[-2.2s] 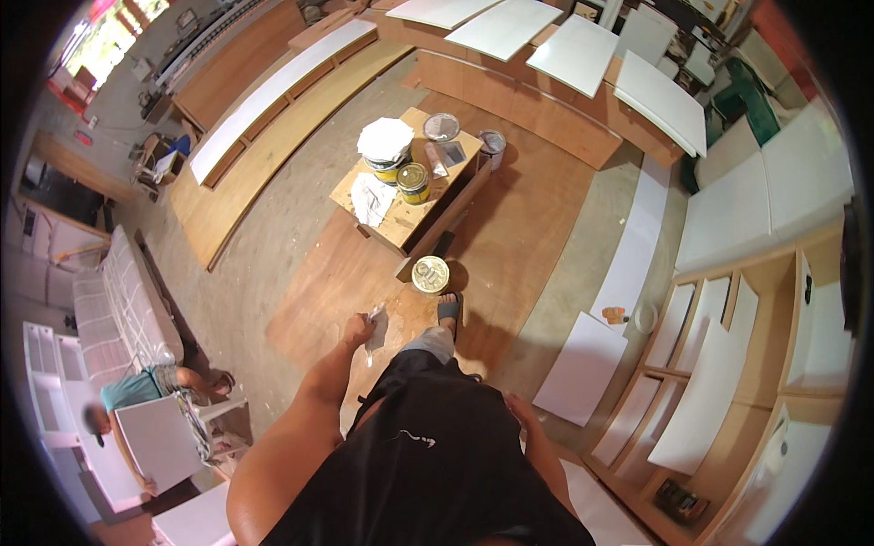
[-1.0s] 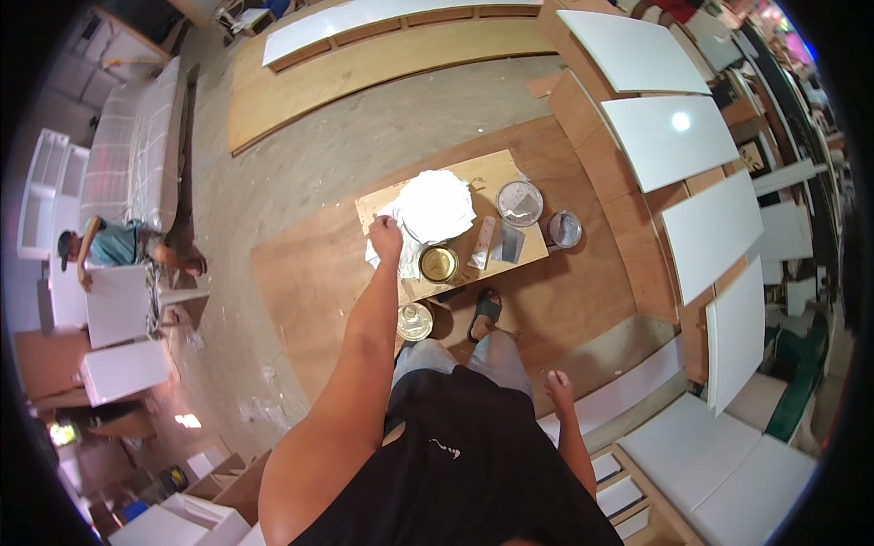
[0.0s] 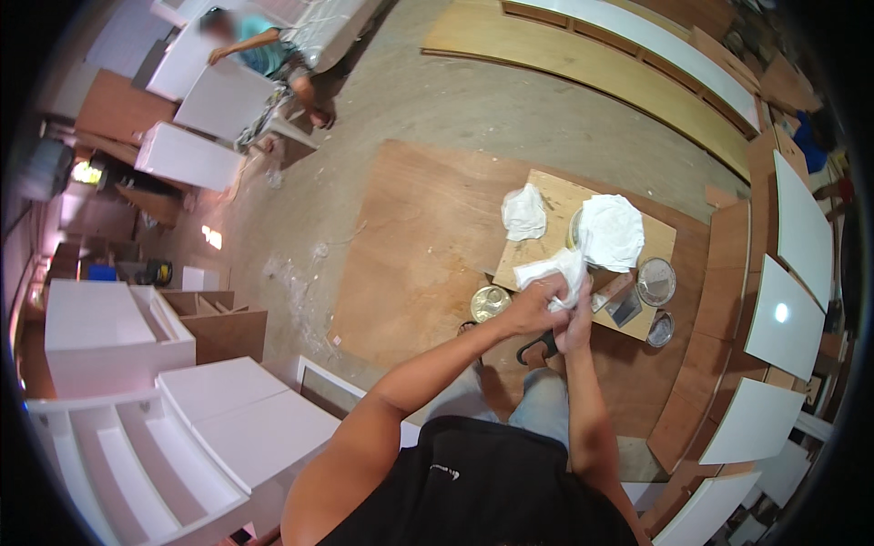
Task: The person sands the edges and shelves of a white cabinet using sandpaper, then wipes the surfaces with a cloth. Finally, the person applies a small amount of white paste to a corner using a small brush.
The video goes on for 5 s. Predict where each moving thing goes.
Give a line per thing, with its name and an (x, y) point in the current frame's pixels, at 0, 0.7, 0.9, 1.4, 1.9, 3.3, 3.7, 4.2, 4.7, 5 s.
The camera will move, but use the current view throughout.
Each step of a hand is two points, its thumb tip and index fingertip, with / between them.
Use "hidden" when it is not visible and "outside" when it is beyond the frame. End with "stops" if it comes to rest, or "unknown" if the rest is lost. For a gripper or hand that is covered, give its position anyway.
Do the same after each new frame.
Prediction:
white wiping cloth: (556, 273) (546, 244) (530, 197) (467, 210) (500, 223) (508, 321) (530, 257) stops
small green-rimmed cup of white paste: hidden hidden hidden hidden hidden hidden (624, 232) (624, 232) (647, 232) (669, 244)
small wooden-handled brush: hidden hidden hidden hidden hidden hidden hidden (622, 237) (649, 237) (672, 255)
left hand: (565, 313)/(559, 297) (518, 228)/(498, 200) (543, 285)/(537, 257) (416, 198)/(417, 201) (446, 284)/(464, 284) (519, 287)/(510, 294) (495, 318)/(488, 319) (434, 409)/(430, 418) (451, 399)/(447, 403) (516, 351)/(512, 347)
right hand: (586, 292)/(561, 285) (537, 244)/(506, 241) (537, 239)/(521, 247) (462, 227)/(429, 215) (472, 221)/(461, 223) (541, 344)/(540, 349) (625, 276)/(637, 266) (620, 251)/(628, 225) (635, 241)/(647, 227) (649, 257)/(668, 237)

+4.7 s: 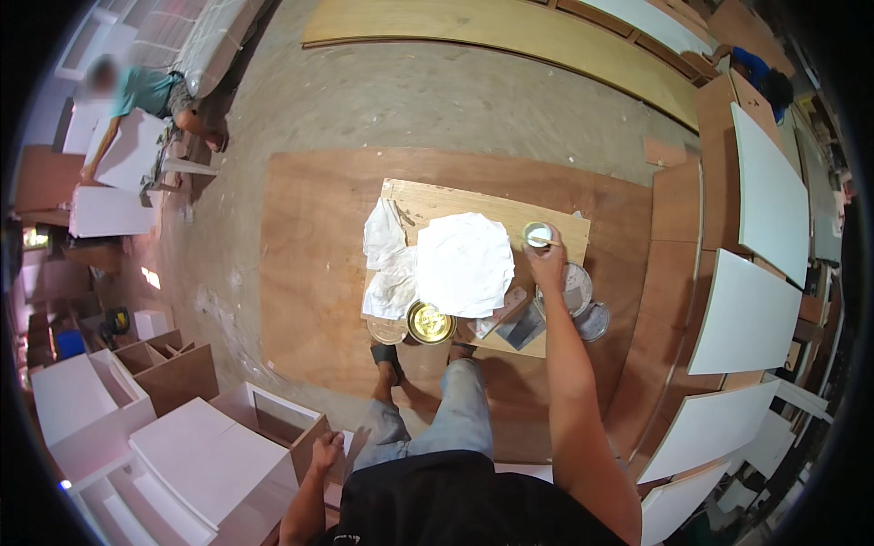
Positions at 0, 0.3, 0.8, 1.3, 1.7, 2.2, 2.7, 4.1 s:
small green-rimmed cup of white paste: (538, 238) (527, 297) (201, 457) (166, 464) (133, 437) (112, 420) (117, 438) (114, 455)
small wooden-handled brush: (546, 240) (545, 300) (297, 409) (171, 441) (129, 446) (111, 431) (117, 448) (119, 465)
left hand: (341, 436)/(342, 437) (360, 413)/(361, 405) (226, 479)/(206, 466) (155, 472)/(153, 469) (126, 443)/(127, 442) (109, 427)/(110, 427) (116, 445)/(115, 445) (121, 469)/(123, 471)
right hand: (526, 247)/(543, 227) (509, 303)/(540, 274) (221, 453)/(214, 430) (183, 463)/(168, 450) (148, 437)/(137, 428) (124, 422)/(117, 416) (128, 438)/(122, 435) (123, 451)/(121, 455)

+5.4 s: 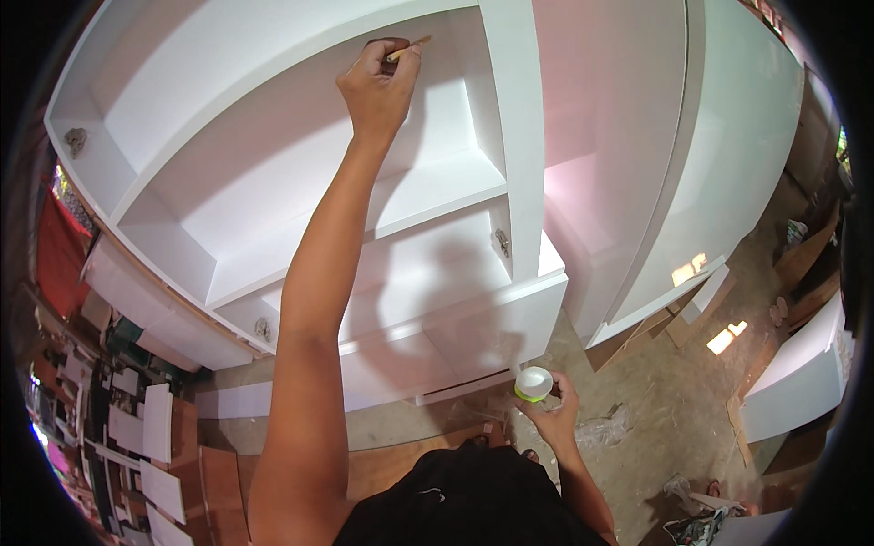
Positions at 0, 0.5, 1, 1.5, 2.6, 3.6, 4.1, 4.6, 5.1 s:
small wooden-handled brush: (408, 48) (419, 31) (421, 30) (437, 64) (461, 128) (458, 128) (453, 94) (435, 55) (433, 44)
left hand: (415, 50)/(408, 48) (426, 36)/(421, 28) (428, 34)/(423, 27) (442, 68)/(439, 65) (459, 125)/(456, 123) (456, 125)/(454, 121) (449, 103)/(448, 102) (440, 64)/(435, 63) (435, 53)/(432, 46)

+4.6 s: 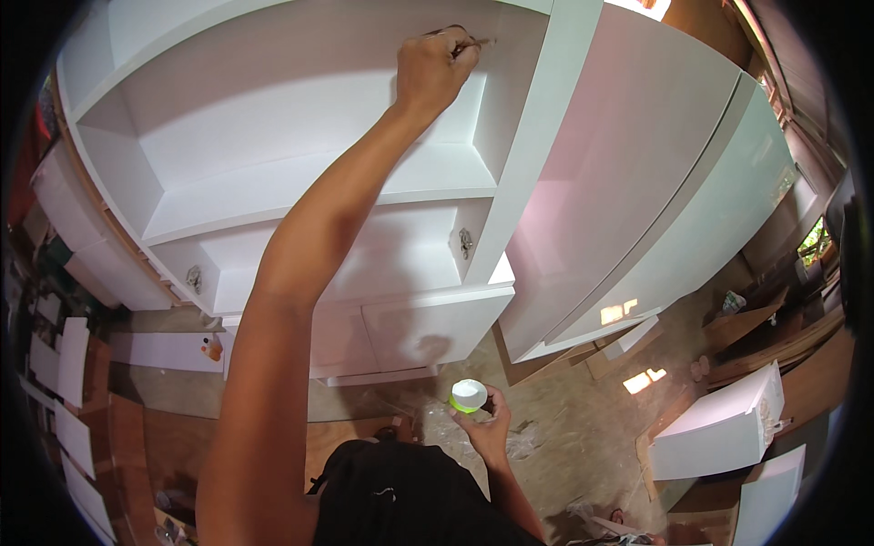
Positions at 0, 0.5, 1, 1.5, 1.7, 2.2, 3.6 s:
small wooden-handled brush: (474, 44) (476, 32) (477, 80) (475, 26) (476, 67) (457, 122) (469, 117)
left hand: (475, 54)/(470, 52) (475, 42)/(473, 34) (469, 90)/(467, 87) (475, 43)/(471, 41) (468, 78)/(466, 76) (453, 119)/(452, 114) (463, 128)/(458, 124)

